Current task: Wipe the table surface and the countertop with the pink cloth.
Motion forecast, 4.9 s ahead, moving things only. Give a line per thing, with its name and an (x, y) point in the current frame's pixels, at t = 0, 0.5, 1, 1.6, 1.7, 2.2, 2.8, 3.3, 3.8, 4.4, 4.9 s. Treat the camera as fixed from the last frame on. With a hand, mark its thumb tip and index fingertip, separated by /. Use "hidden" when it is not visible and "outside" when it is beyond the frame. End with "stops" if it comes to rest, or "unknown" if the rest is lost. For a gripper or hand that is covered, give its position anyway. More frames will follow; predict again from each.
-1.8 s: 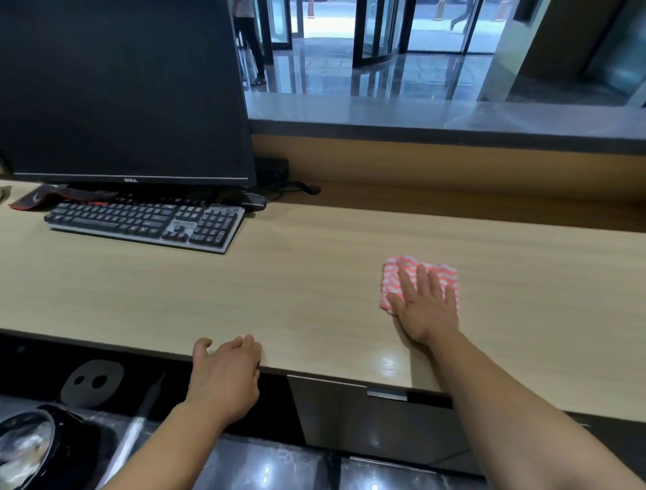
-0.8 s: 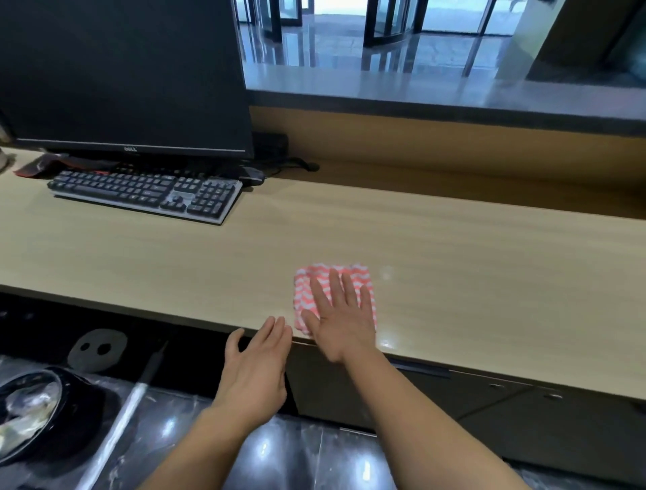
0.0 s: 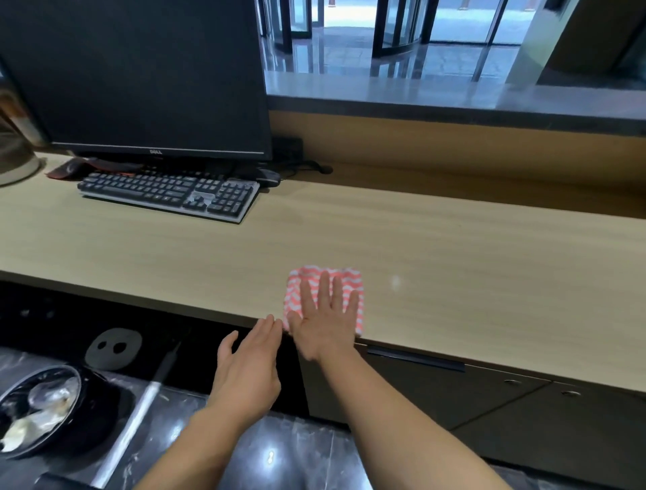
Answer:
pink and white striped cloth: (324, 299) (389, 311) (534, 318) (415, 295) (440, 307) (534, 337) outside (581, 148) (511, 85) (461, 94) (505, 87)
left hand: (264, 357)/(280, 309) (323, 339)/(344, 294) (386, 323)/(407, 282) (373, 323)/(391, 281) (384, 324)/(402, 282) (466, 327)/(496, 270) (545, 213)/(572, 157) (469, 140)/(482, 91) (418, 89)/(430, 58) (400, 96)/(407, 75) (395, 101)/(405, 89)
right hand: (294, 308)/(306, 276) (362, 324)/(367, 289) (498, 313)/(517, 287) (395, 313)/(389, 281) (422, 327)/(411, 290) (550, 361)/(531, 335) (641, 195)/(620, 183) (577, 133)/(570, 122) (512, 70)/(515, 49) (434, 94)/(434, 81) (478, 80)/(485, 72)

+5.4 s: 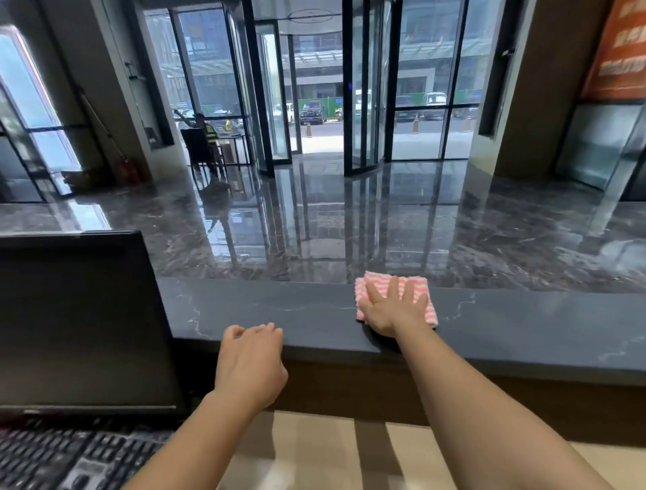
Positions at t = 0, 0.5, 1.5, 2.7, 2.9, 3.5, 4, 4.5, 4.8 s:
pink and white striped cloth: (395, 298) (261, 298) (327, 304) (427, 320) (383, 319) (514, 300) (444, 331) (465, 344) (401, 341)
left hand: (272, 348)/(285, 344) (230, 365)/(261, 323) (208, 381)/(224, 330) (310, 364)/(331, 324) (318, 366)/(337, 327) (382, 360)/(398, 341) (383, 372)/(390, 326) (356, 365)/(369, 325) (309, 392)/(321, 357)
right hand: (363, 295)/(370, 276) (235, 306)/(235, 288) (298, 307)/(303, 285) (395, 318)/(401, 294) (355, 324)/(354, 299) (487, 297)/(486, 279) (412, 337)/(410, 305) (448, 362)/(429, 323) (379, 356)/(366, 324)

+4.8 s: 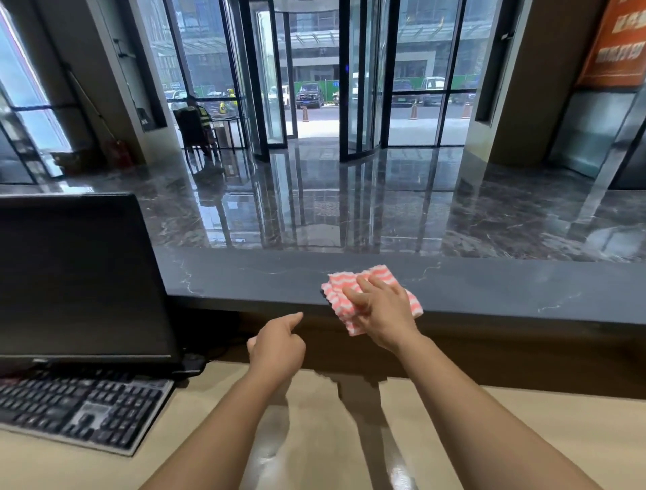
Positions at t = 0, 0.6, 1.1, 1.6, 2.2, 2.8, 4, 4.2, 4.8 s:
pink and white striped cloth: (369, 297) (239, 287) (249, 283) (352, 287) (492, 295) (594, 301) (580, 309) (505, 304) (510, 292)
left hand: (287, 338)/(300, 311) (211, 322)/(224, 295) (233, 323)/(250, 307) (357, 314)/(357, 304) (507, 327)/(497, 311) (640, 339)/(633, 329) (545, 336)/(561, 317) (475, 330)/(484, 321) (440, 328)/(457, 287)
right hand: (350, 310)/(340, 283) (225, 302)/(218, 282) (237, 301)/(228, 279) (347, 306)/(326, 280) (487, 314)/(465, 285) (594, 322)/(574, 290) (555, 323)/(562, 287) (480, 320)/(485, 287) (493, 302)/(486, 273)

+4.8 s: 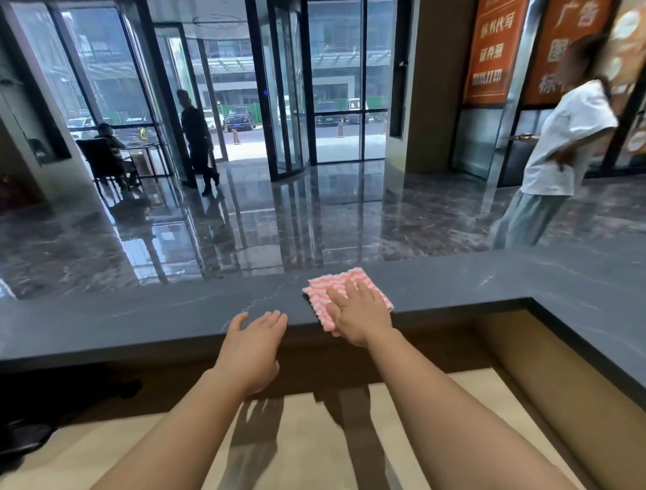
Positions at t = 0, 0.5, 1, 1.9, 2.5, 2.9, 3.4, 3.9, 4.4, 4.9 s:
pink and white striped cloth: (347, 297) (475, 280) (323, 283) (417, 275) (466, 283) (428, 294) (512, 277) (583, 292) (631, 331) (619, 320)
left hand: (269, 345)/(288, 301) (303, 337)/(323, 298) (301, 337)/(324, 297) (302, 336)/(320, 301) (332, 335)/(318, 309) (346, 327)/(327, 332) (444, 314)/(416, 295) (554, 336)/(513, 299) outside/(624, 368) outside
right hand: (331, 309)/(328, 283) (453, 278)/(459, 263) (309, 295)/(304, 275) (398, 278)/(401, 261) (448, 285)/(448, 268) (409, 299)/(406, 279) (495, 281)/(492, 264) (567, 296)/(557, 277) (619, 341)/(594, 310) (614, 331)/(584, 302)

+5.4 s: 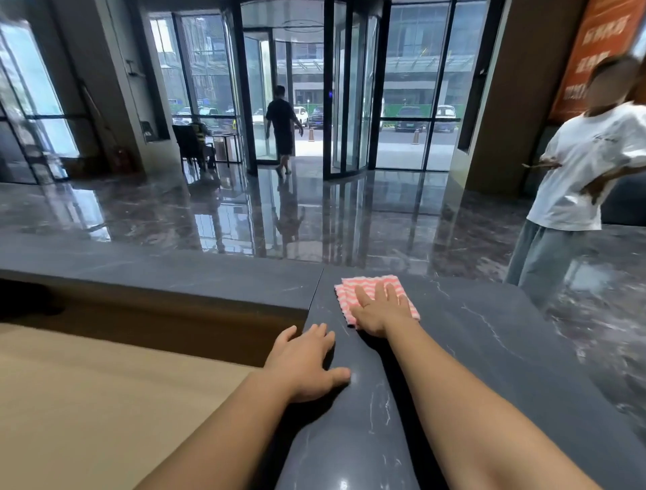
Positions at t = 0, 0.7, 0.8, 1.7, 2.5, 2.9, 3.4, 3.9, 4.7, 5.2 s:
pink and white striped cloth: (376, 300) (440, 288) (478, 294) (445, 295) (404, 328) (530, 339) (477, 346) (547, 379) (511, 447) (527, 444)
left hand: (351, 368)/(335, 323) (356, 377)/(337, 338) (357, 378)/(336, 340) (380, 373)/(342, 359) (374, 370)/(336, 363) (374, 369)/(333, 341) (374, 369)/(335, 365) (372, 369)/(332, 359) (389, 451)/(353, 421) (395, 471)/(361, 433)
right hand: (358, 305)/(360, 284) (420, 288)/(426, 271) (457, 293)/(465, 277) (425, 295)/(431, 276) (379, 333)/(387, 308) (507, 343)/(515, 318) (450, 349)/(459, 321) (522, 382)/(530, 351) (479, 454)/(489, 404) (492, 447)/(502, 399)

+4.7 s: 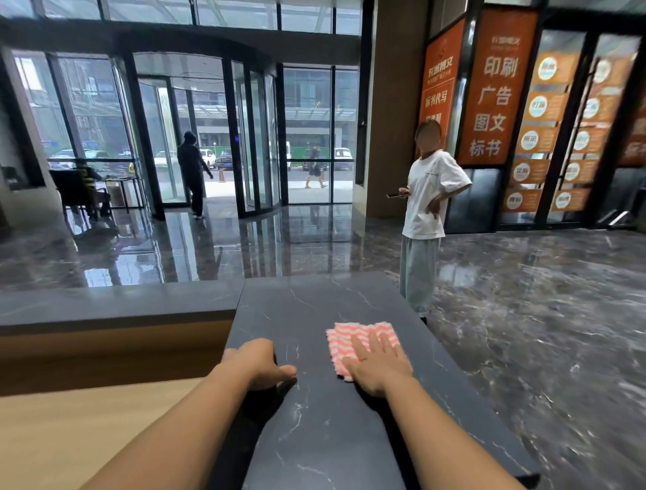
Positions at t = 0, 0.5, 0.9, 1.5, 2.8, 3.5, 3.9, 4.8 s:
pink and white striped cloth: (366, 350) (376, 346) (353, 348) (404, 343) (382, 387) (460, 396) (370, 425) (429, 432)
left hand: (297, 368)/(274, 364) (302, 380)/(280, 370) (304, 380)/(280, 369) (302, 376)/(280, 364) (293, 382)/(282, 364) (281, 424)/(275, 392) (281, 424)/(273, 413) (304, 428)/(270, 423)
right hand: (349, 356)/(356, 332) (357, 352)/(364, 329) (335, 357)/(343, 333) (384, 346)/(392, 326) (357, 391)/(370, 362) (439, 401)/(447, 372) (343, 432)/(355, 391) (401, 439)/(413, 397)

